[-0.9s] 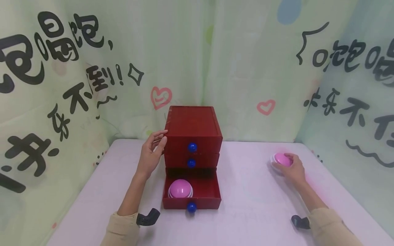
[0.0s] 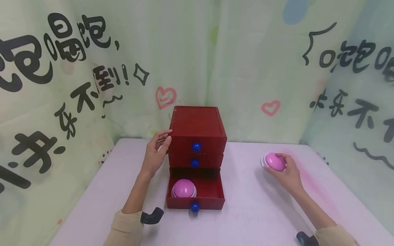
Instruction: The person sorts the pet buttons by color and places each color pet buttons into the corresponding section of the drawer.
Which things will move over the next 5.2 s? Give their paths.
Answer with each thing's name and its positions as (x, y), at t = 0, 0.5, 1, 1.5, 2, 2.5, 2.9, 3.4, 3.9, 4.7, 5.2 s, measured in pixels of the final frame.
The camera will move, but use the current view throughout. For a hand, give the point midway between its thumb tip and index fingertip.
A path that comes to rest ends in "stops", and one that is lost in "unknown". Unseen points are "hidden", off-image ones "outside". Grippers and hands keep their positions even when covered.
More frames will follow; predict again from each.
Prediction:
pink pet button with white base: (273, 163) (267, 162) (257, 165) (247, 169) (234, 174) (220, 179) (217, 180) (211, 183) (207, 189) stops
right hand: (275, 160) (268, 160) (258, 163) (247, 168) (235, 173) (222, 178) (218, 181) (213, 183) (213, 186) (208, 206) (204, 213)

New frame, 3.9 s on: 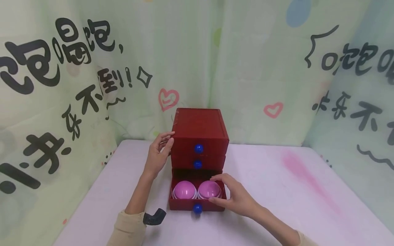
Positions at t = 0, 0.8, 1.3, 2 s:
right hand: (215, 188) (210, 207) (206, 215) (201, 213)

